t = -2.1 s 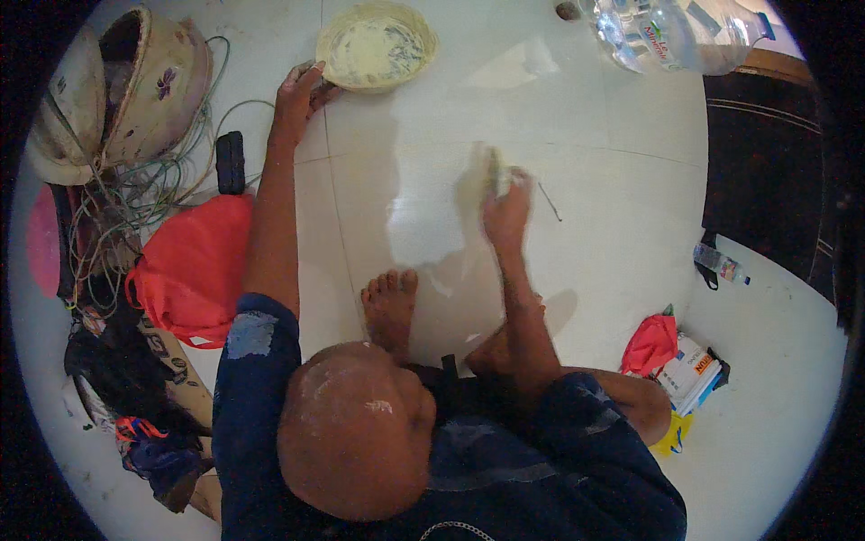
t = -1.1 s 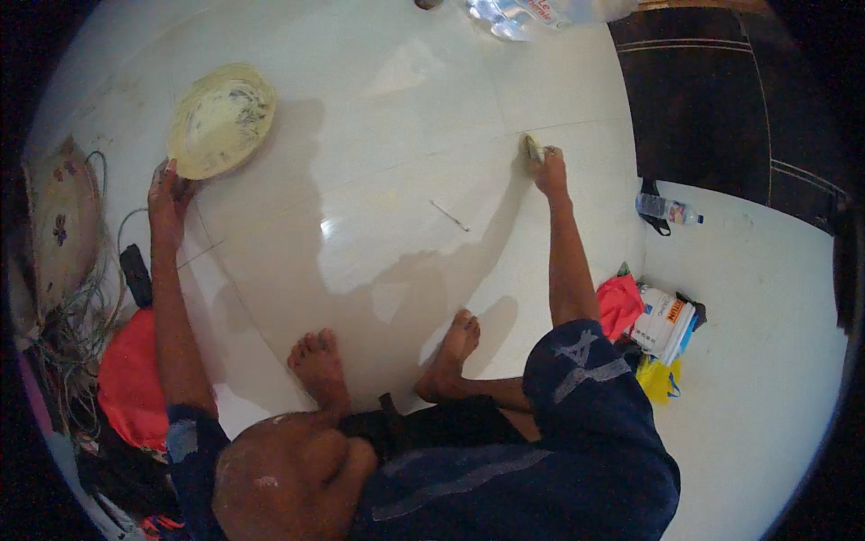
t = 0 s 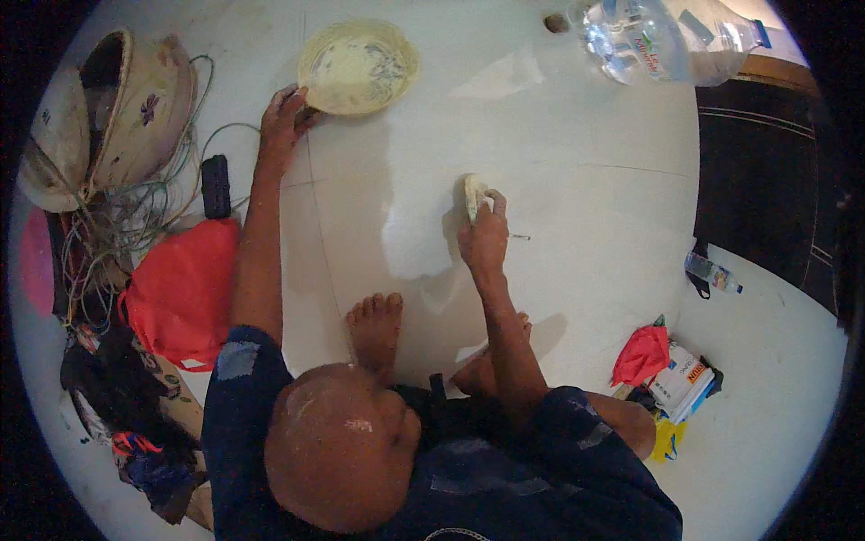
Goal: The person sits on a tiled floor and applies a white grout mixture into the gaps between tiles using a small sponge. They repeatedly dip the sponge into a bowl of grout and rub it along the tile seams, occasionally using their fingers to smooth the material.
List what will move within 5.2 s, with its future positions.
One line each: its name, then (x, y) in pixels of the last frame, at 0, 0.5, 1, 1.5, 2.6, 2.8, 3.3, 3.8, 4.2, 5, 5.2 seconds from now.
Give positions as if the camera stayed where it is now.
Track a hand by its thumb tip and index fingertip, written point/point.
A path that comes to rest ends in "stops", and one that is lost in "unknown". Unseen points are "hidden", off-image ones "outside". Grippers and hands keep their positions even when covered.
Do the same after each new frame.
yellowish grout bowl: (357, 66) (362, 64) (365, 69) (353, 33) (354, 37) (353, 38) (354, 40) (354, 42) (357, 42) stops
small grout-covered sponge: (474, 196) (380, 216) (407, 121) (386, 119) (414, 101) (403, 127) (432, 151) (370, 135) (338, 164) (359, 218) (355, 215)
left hand: (302, 91)/(304, 88) (312, 87)/(313, 85) (314, 88)/(318, 85) (313, 59)/(314, 59) (313, 57)/(313, 59) (312, 59)/(313, 62) (313, 59)/(311, 59) stops
right hand: (469, 223)/(477, 201) (383, 228)/(390, 201) (432, 142)/(418, 114) (404, 142)/(397, 120) (427, 113)/(424, 95) (425, 140)/(414, 123) (450, 160)/(440, 143) (387, 151)/(375, 131) (362, 165)/(350, 152) (384, 228)/(367, 210) (381, 225)/(366, 210)

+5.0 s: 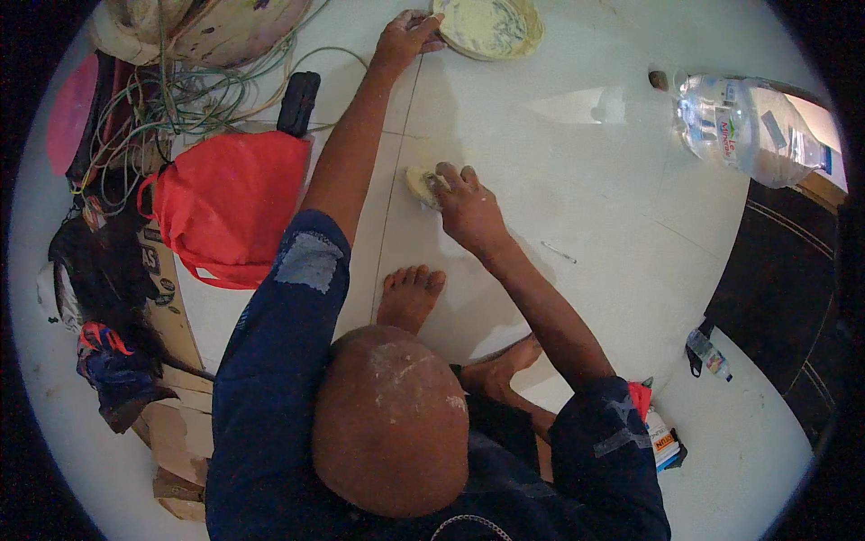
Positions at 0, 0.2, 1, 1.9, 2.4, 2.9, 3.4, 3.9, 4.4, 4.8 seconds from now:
yellowish grout bowl: (487, 24) (485, 26) (487, 23) (489, 32) (495, 35) (513, 77) (567, 109) (581, 114) stops
small grout-covered sponge: (423, 185) (420, 182) (495, 128) (584, 139) (477, 181) (522, 193) (567, 109) (581, 118) stops
left hand: (439, 20)/(435, 18) (438, 20)/(434, 18) (440, 19)/(435, 18) (430, 25)/(430, 19) (429, 25)/(430, 20) (453, 49)/(452, 40) (510, 73)/(505, 67) (530, 104)/(516, 88) (670, 183)/(674, 174) (677, 190)/(683, 182)
right hand: (447, 204)/(436, 181) (443, 199)/(435, 180) (499, 145)/(504, 127) (586, 166)/(596, 146) (477, 207)/(493, 190) (530, 213)/(534, 193) (583, 133)/(596, 123) (533, 256)/(536, 241) (515, 230)/(518, 225) (520, 255)/(520, 249)

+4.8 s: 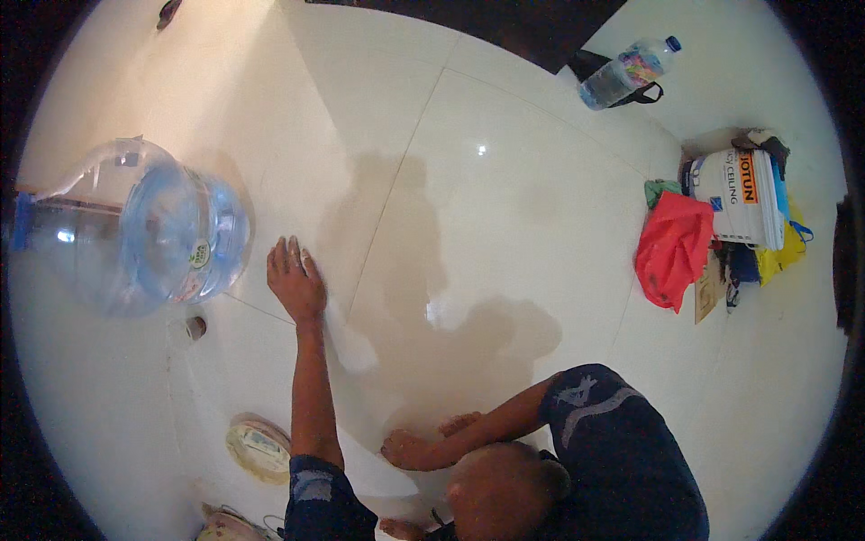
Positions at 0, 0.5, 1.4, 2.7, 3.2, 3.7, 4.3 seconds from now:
thin metal nail: hidden (425, 269) (469, 175) (458, 61) hidden hidden hidden
left hand: (305, 256)/(293, 241) (310, 251)/(291, 237) (315, 243)/(295, 228) (314, 248)/(293, 230) (314, 246)/(294, 228) stops
right hand: (394, 458)/(391, 453) (427, 284)/(422, 275) (459, 176)/(469, 167) (466, 56)/(472, 53) (458, 75)/(458, 70) (441, 112)/(445, 111) (412, 177)/(416, 179)

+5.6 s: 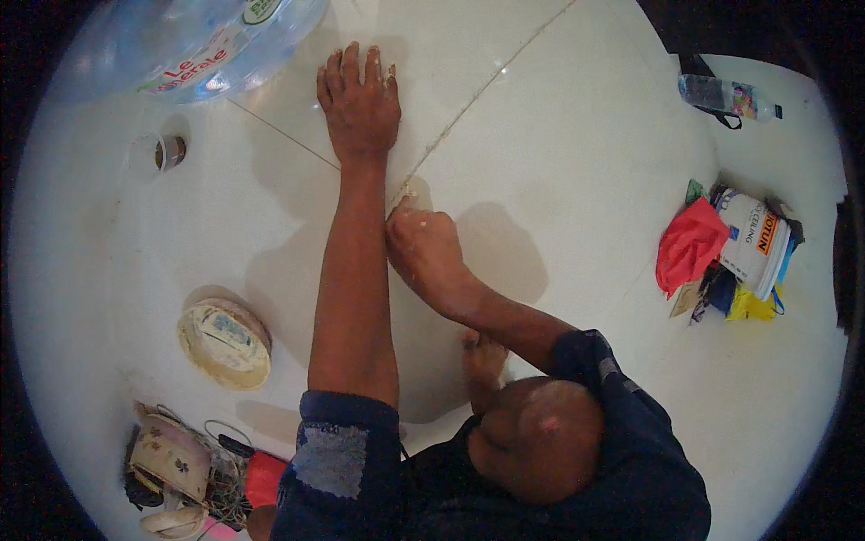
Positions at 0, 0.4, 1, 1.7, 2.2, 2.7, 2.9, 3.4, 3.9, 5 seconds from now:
thin metal nail: hidden hidden (596, 129) (621, 104) (618, 116) (609, 126) (609, 132) (599, 138) (603, 137) hidden
left hand: (391, 72)/(373, 49) (392, 77)/(372, 53) (392, 74)/(373, 49) (364, 91)/(355, 62) (374, 82)/(348, 62) (369, 92)/(345, 69) (361, 102)/(339, 79) (349, 115)/(328, 86) (360, 138)/(346, 108) (186, 352)/(164, 338)
right hand: (399, 229)/(403, 227) (360, 338)/(363, 333) (589, 136)/(592, 129) (617, 108)/(623, 101) (618, 115)/(622, 107) (613, 123)/(614, 116) (614, 125)/(613, 119) (604, 134)/(605, 124) (585, 150)/(592, 139) (551, 146)/(559, 117)

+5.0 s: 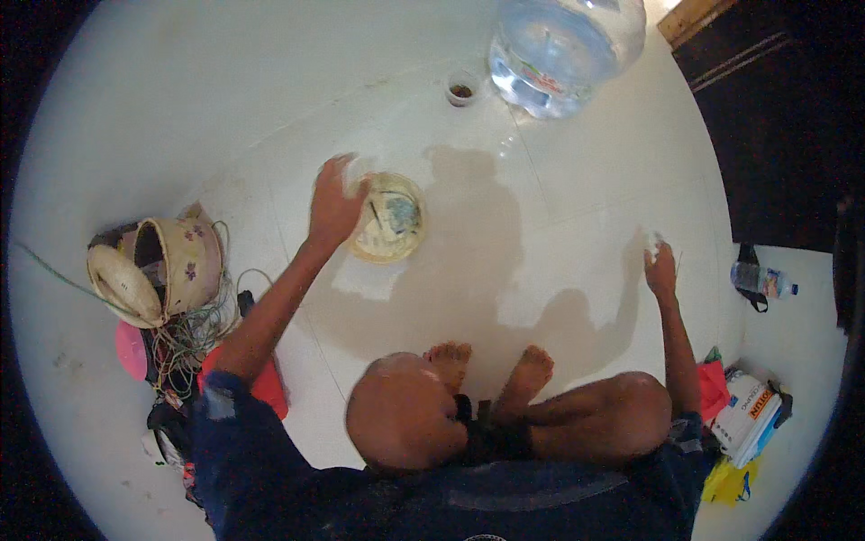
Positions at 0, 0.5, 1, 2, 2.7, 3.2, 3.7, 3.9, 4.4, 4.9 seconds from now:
yellowish grout bowl: (387, 218) (401, 214) (416, 228) (318, 321) (345, 342) (350, 356) (350, 358) (349, 361) (350, 358) (355, 354)
small grout-covered sponge: (401, 214) (401, 216) (419, 229) (331, 342) stops
thin metal nail: hidden (653, 276) hidden hidden (377, 149) (250, 134) (252, 127) (248, 134) (246, 136) (248, 170)
left hand: (376, 189)/(363, 168) (363, 240)/(354, 234) (381, 255)/(376, 251) (284, 353)/(291, 342) (311, 380)/(310, 372) (308, 384)/(309, 377) (307, 383)/(306, 376) (306, 385)/(306, 378) (308, 383)/(308, 377) (317, 385)/(314, 379)
right hand: (644, 252)/(654, 238) (424, 229)/(426, 206) (424, 238)/(436, 219) (641, 250)/(648, 250) (408, 142)/(404, 141) (280, 114)/(278, 111) (278, 112)/(275, 103) (271, 111)/(274, 106) (272, 117)/(276, 112) (281, 151)/(285, 145)

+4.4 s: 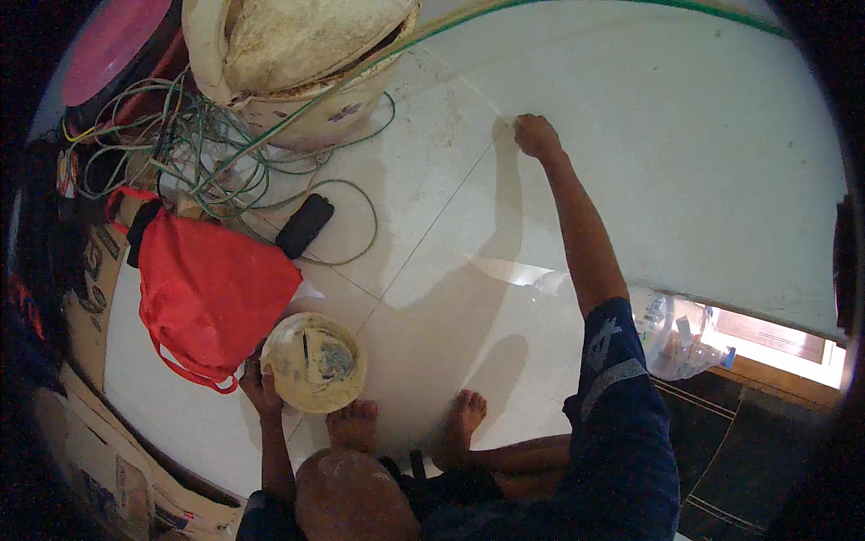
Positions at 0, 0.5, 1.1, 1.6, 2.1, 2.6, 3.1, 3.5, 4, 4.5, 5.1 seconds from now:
yellowish grout bowl: (314, 362) (315, 361) (312, 356) (310, 353) (307, 354) (294, 373) (270, 403) (267, 404) (275, 386) (298, 349) (335, 338)
thin metal nail: (512, 123) (488, 152) (435, 230) (399, 287) (461, 252) (506, 225) (513, 221) (512, 222) (511, 221) (482, 224) (498, 268)
left hand: (268, 364)/(262, 348) (269, 368)/(262, 352) (266, 361)/(262, 348) (262, 359)/(260, 344) (260, 358)/(260, 344) (247, 372)/(248, 359) (218, 396)/(211, 381) (214, 391)/(213, 374) (232, 378)/(228, 360) (253, 352)/(252, 336) (284, 344)/(278, 324)
right hand: (517, 129)/(519, 129) (493, 164)/(496, 161) (438, 239)/(444, 234) (396, 297)/(401, 288) (370, 343)/(373, 332) (505, 256)/(510, 249) (508, 254)/(516, 242) (506, 255)/(513, 244) (505, 251)/(510, 241) (482, 247)/(486, 234) (379, 344)/(390, 314)

